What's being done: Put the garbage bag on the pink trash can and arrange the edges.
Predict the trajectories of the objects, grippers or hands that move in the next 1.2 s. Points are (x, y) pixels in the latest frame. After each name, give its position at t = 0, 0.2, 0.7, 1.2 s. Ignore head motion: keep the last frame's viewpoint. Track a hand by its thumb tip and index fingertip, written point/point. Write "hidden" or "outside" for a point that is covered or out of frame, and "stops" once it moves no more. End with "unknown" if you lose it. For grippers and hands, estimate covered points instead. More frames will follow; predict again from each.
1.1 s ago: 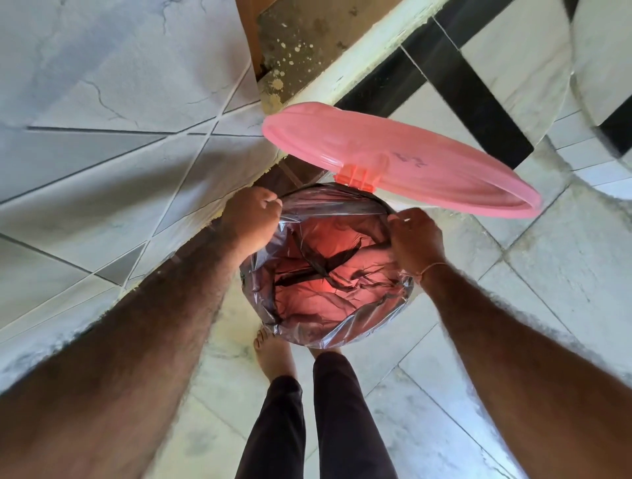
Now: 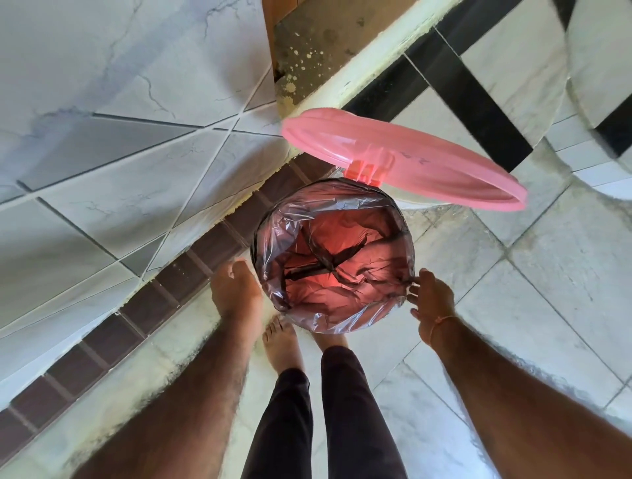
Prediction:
pink trash can lid: (403, 158) (403, 158) (356, 235) (331, 249)
left hand: (238, 261)/(236, 261) (242, 249)/(252, 254) (273, 230)/(281, 217) (282, 286)/(266, 271)
right hand: (421, 267)/(407, 282) (420, 276)/(408, 288) (449, 271)/(439, 267) (384, 329)/(390, 290)

